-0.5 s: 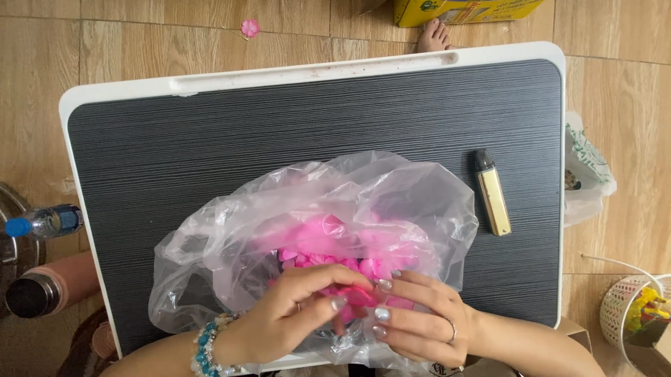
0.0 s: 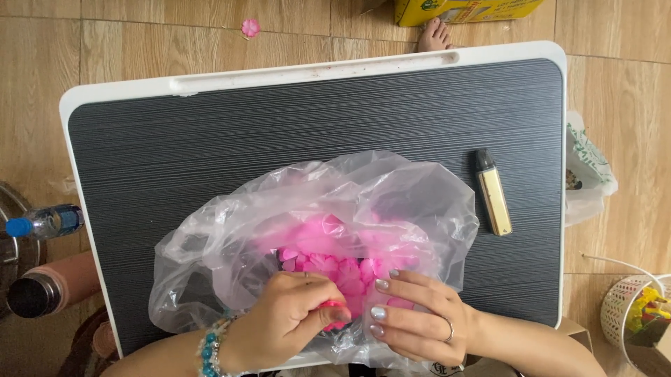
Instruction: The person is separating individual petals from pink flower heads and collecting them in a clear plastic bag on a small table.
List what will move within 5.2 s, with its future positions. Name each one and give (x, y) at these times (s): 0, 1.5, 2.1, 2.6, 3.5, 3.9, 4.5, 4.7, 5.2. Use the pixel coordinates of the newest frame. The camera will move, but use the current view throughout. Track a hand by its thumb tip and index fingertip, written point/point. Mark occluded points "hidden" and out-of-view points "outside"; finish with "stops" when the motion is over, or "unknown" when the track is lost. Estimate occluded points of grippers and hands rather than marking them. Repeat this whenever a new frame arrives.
pink flower head: (334, 312) (338, 310) (354, 315) (347, 321) (354, 327) (352, 326) (353, 315) (332, 313) (316, 306)
left hand: (348, 309)/(343, 317) (354, 327)/(370, 306) (361, 341)/(377, 301) (362, 336)/(381, 320) (355, 347)/(374, 317) (358, 349)/(371, 319) (349, 310)/(371, 306) (345, 321)/(343, 331) (343, 308)/(319, 326)

